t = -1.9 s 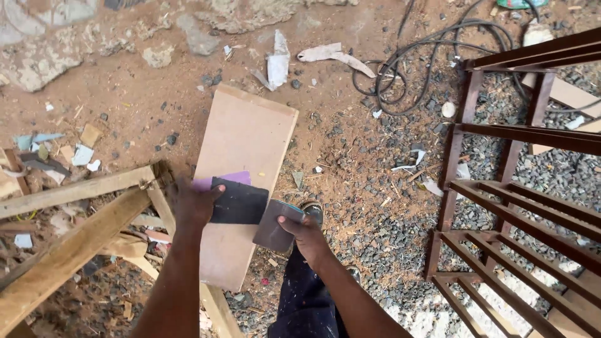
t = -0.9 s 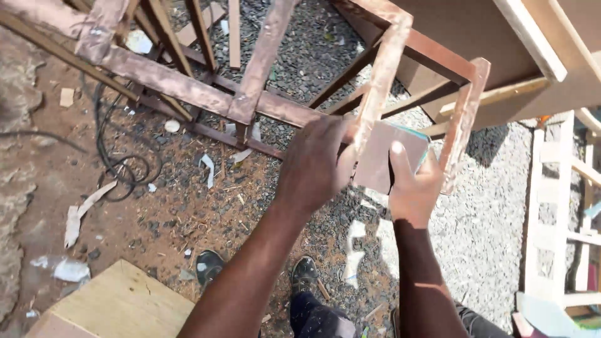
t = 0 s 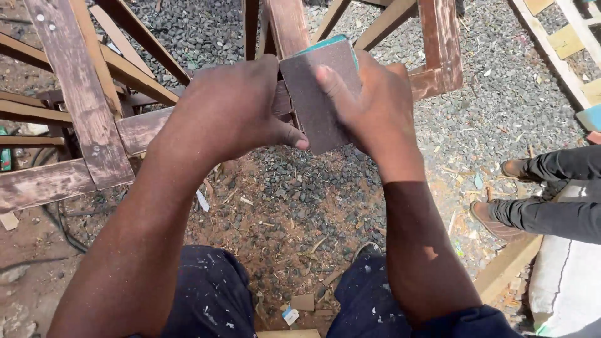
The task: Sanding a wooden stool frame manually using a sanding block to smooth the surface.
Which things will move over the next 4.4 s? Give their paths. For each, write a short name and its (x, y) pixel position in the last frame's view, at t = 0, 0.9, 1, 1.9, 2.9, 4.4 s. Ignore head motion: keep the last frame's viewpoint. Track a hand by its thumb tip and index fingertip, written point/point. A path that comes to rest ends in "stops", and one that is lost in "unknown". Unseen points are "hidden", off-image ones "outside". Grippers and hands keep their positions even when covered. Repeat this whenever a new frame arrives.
sanding block with teal edge: (322, 94) (318, 228) (350, 207) (423, 180) (436, 172) (441, 129)
brown wooden stool frame: (169, 84) (201, 143) (205, 143) (229, 155) (254, 140) (259, 133)
left hand: (295, 152)/(262, 98) (253, 230)/(255, 199) (265, 233)/(266, 199) (396, 112)/(374, 111) (384, 118)/(393, 109) (389, 127)/(401, 117)
right hand: (321, 75)/(344, 75) (316, 217)/(332, 227) (350, 191)/(358, 204) (427, 156)/(461, 147) (424, 151)/(460, 141) (434, 112)/(474, 97)

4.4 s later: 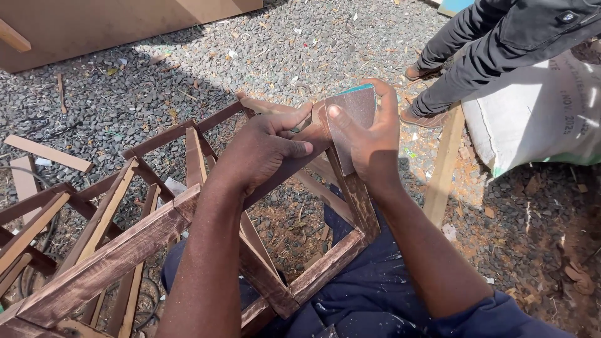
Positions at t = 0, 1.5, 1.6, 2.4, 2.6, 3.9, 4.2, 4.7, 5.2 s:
sanding block with teal edge: (351, 127) (350, 108) (350, 113) (370, 174) (364, 165) (385, 163) (387, 169) (396, 182) (397, 184)
brown wooden stool frame: (183, 225) (184, 215) (184, 217) (180, 223) (183, 224) (181, 219) (174, 223) (171, 217) (182, 211)
left hand: (302, 153)/(310, 132) (302, 146)/(307, 131) (302, 148)/(307, 112) (310, 150)/(308, 123) (311, 153)/(314, 129) (347, 191)/(344, 186) (348, 174)/(350, 173) (349, 175)/(344, 177) (319, 149)/(317, 144)
right hand: (337, 115)/(366, 83) (331, 97)/(358, 60) (332, 103)/(358, 66) (381, 147)/(340, 149) (371, 166)/(346, 146) (434, 138)/(378, 127) (435, 143)/(382, 132) (442, 153)/(389, 150) (410, 168)/(396, 156)

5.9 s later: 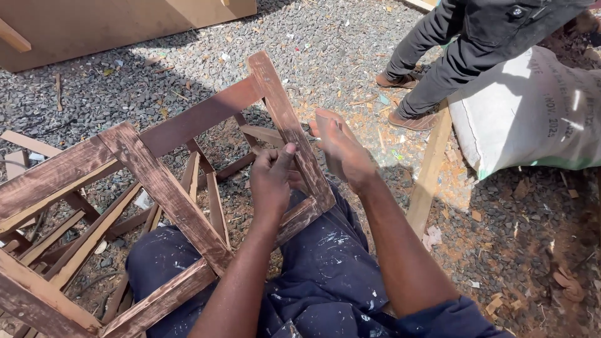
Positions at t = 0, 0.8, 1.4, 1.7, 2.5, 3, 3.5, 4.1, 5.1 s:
sanding block with teal edge: (336, 146) (329, 198) (325, 179) (299, 108) (323, 178) (316, 159) (283, 85) (281, 90) (347, 220)
brown wooden stool frame: (150, 192) (155, 186) (160, 182) (162, 183) (158, 191) (157, 194) (156, 190) (153, 195) (158, 189)
left hand: (289, 146)/(288, 160) (288, 165)/(313, 190) (286, 164)/(313, 191) (285, 167)/(308, 196) (292, 172)/(315, 193) (291, 170)/(313, 199) (288, 164)/(319, 182) (290, 171)/(300, 199) (323, 179)/(289, 160)
right hand: (332, 120)/(317, 109) (332, 191)/(325, 168) (328, 189)/(318, 168) (296, 132)/(290, 100) (325, 181)/(318, 163) (317, 154)/(294, 148) (285, 82)/(285, 58) (286, 72)/(262, 55) (346, 206)/(343, 200)

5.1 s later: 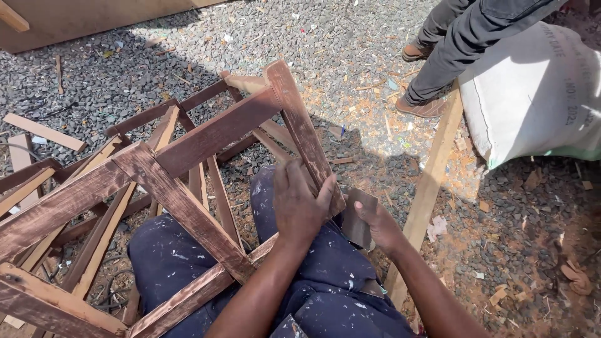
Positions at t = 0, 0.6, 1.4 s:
sanding block with teal edge: (358, 217) (366, 203) (350, 199)
brown wooden stool frame: (164, 192) (157, 201) (149, 204)
left hand: (335, 178)/(300, 159) (352, 192)/(348, 189) (295, 111)/(273, 103)

